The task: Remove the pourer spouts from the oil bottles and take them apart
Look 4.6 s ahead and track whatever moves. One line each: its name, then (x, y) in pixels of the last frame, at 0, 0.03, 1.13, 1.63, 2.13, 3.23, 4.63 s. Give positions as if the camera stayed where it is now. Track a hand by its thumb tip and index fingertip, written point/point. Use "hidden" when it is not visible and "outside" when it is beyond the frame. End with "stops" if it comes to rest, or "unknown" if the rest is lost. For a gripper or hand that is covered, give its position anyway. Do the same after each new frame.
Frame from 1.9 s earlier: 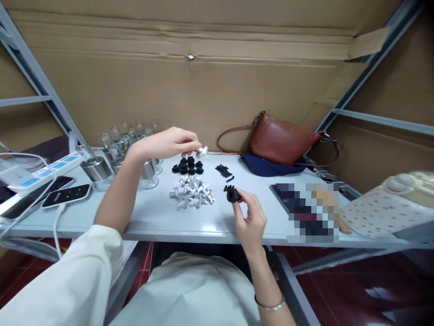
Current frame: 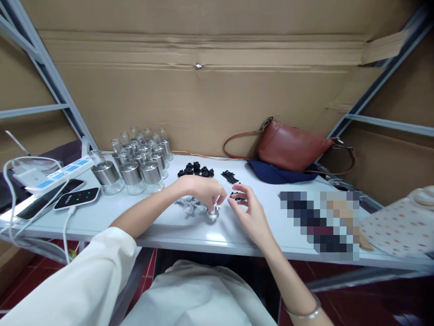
silver pourer spout: (214, 214) (213, 214) hidden hidden hidden hidden (203, 211)
left hand: (211, 211)/(217, 207) (211, 211)/(218, 207) (190, 188)/(199, 185) (193, 186)/(197, 181) (191, 183)/(196, 183) (189, 182)/(191, 184) (191, 169)/(194, 170)
right hand: (229, 198)/(232, 189) (229, 199)/(233, 189) (186, 208)/(197, 182) (190, 211)/(196, 182) (187, 214)/(195, 185) (187, 216)/(199, 182) (203, 217)/(206, 212)

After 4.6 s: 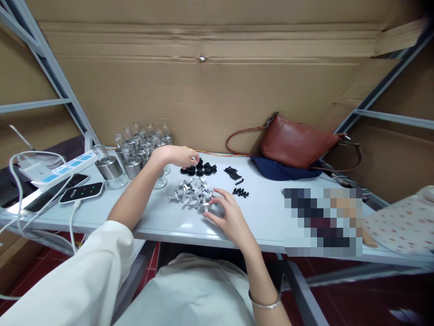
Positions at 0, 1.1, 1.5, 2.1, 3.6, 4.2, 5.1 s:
silver pourer spout: (206, 206) (221, 195) (227, 195) (225, 214) stops
small black spout tip: hidden hidden hidden hidden (239, 199) (235, 204) (234, 206)
left hand: (194, 164)/(197, 165) (230, 196)/(219, 195) (229, 221)/(237, 197) (229, 232)/(232, 219) (227, 228)/(232, 219) (225, 227)/(231, 222) (224, 228)/(229, 223)
right hand: (206, 212)/(209, 207) (217, 204)/(223, 201) (224, 204)/(228, 196) (256, 199)/(253, 195) (237, 201)/(237, 198) (236, 205)/(232, 201) (235, 205)/(228, 203)

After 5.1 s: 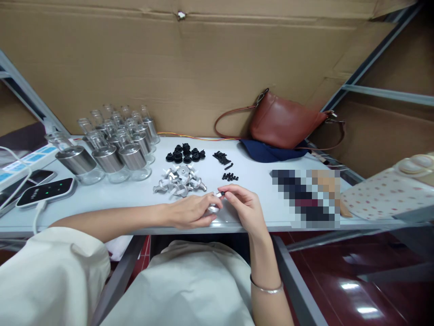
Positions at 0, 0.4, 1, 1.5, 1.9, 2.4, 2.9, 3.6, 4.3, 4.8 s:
silver pourer spout: (214, 202) (213, 205) (214, 209) (214, 204) (217, 199) (226, 192) (231, 190) (235, 189) (231, 193) (229, 193)
black ribbed stopper: hidden hidden hidden hidden hidden (179, 158) (188, 158) (220, 200) (219, 199) (218, 197)
left hand: (213, 216)/(218, 211) (212, 219)/(214, 212) (214, 220)/(215, 214) (217, 220)/(215, 209) (217, 219)/(219, 198) (171, 154)/(178, 153) (189, 155)/(189, 154) (211, 202)/(210, 205) (211, 200)/(209, 201) (209, 199)/(209, 200)
right hand: (224, 192)/(217, 190) (224, 195)/(210, 194) (226, 197)/(214, 202) (226, 191)/(218, 191) (228, 190)/(225, 191) (236, 184)/(232, 186) (240, 183)/(238, 186) (244, 181)/(243, 186) (243, 189)/(245, 192) (238, 191)/(242, 193)

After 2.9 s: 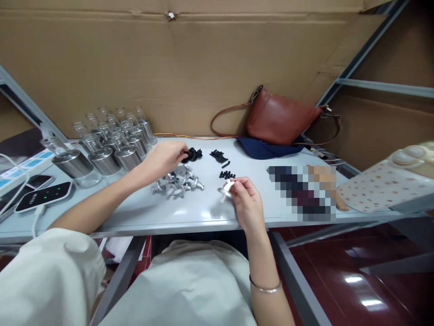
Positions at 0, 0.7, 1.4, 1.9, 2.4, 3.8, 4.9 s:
silver pourer spout: (227, 188) (231, 187) (227, 191) (225, 192) (223, 191) (217, 194) (212, 193)
black ribbed stopper: (184, 158) (217, 199) (215, 198) (214, 195) (214, 193) (211, 195) (211, 197)
left hand: (185, 155)/(186, 154) (207, 201)/(206, 204) (207, 199)/(206, 200) (205, 198)/(205, 199) (204, 195)/(204, 196) (203, 198)/(203, 198) (209, 199)/(207, 191)
right hand: (235, 181)/(234, 184) (239, 179)/(239, 184) (238, 186)/(240, 190) (233, 189)/(238, 191) (227, 192)/(234, 188) (219, 195)/(222, 192) (213, 200)/(209, 191)

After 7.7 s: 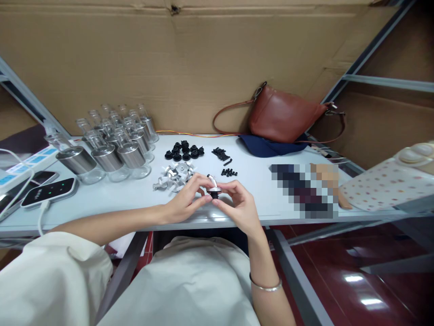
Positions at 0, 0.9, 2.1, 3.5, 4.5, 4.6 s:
small black spout tip: (209, 176) (209, 176) (215, 182) hidden hidden hidden
black ribbed stopper: (214, 195) (212, 197) (213, 203) (212, 198) (214, 204) (214, 203)
black spout flip lid: (227, 161) (227, 161) (226, 162) (218, 177) (219, 183) (219, 183)
left hand: (211, 197)/(216, 189) (213, 202)/(219, 189) (214, 208)/(224, 199) (212, 203)/(221, 194) (216, 211)/(224, 200) (215, 210)/(223, 199)
right hand: (212, 200)/(217, 189) (213, 201)/(220, 195) (225, 165)/(224, 165) (220, 183)/(222, 189) (224, 187)/(220, 182) (225, 187)/(221, 182)

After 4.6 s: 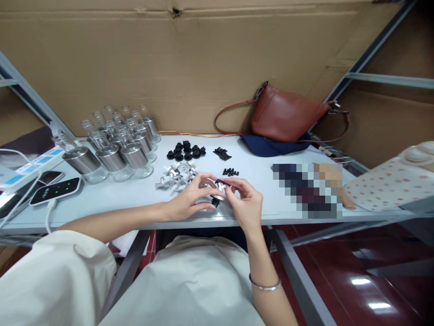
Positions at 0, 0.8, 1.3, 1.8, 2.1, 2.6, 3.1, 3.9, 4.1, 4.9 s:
silver pourer spout: (219, 192) (218, 189) (217, 189) (218, 187) (217, 186) (214, 185) (215, 187) (213, 188) (213, 188) (216, 185)
black ribbed stopper: (216, 202) (214, 199) (214, 198) (216, 197) (217, 196) (214, 189) (215, 191) (213, 196) (213, 197) (216, 194)
black spout flip lid: (220, 182) (220, 179) (218, 179) (220, 177) (214, 176) (212, 176) (215, 178) (214, 179) (214, 179) (214, 173)
left hand: (217, 208)/(225, 198) (215, 204)/(223, 193) (214, 205)/(221, 193) (214, 203)/(216, 179) (213, 197)/(213, 190) (212, 195)/(213, 184) (212, 197)/(212, 186) (209, 200)/(210, 191) (210, 201)/(210, 193) (209, 192)/(218, 186)
right hand: (226, 186)/(222, 181) (224, 186)/(223, 181) (212, 197)/(216, 177) (215, 196)/(222, 180) (217, 197)/(219, 185) (216, 197)/(214, 181) (219, 198)/(212, 181) (216, 201)/(211, 188) (218, 203)/(211, 190) (220, 194)/(218, 186)

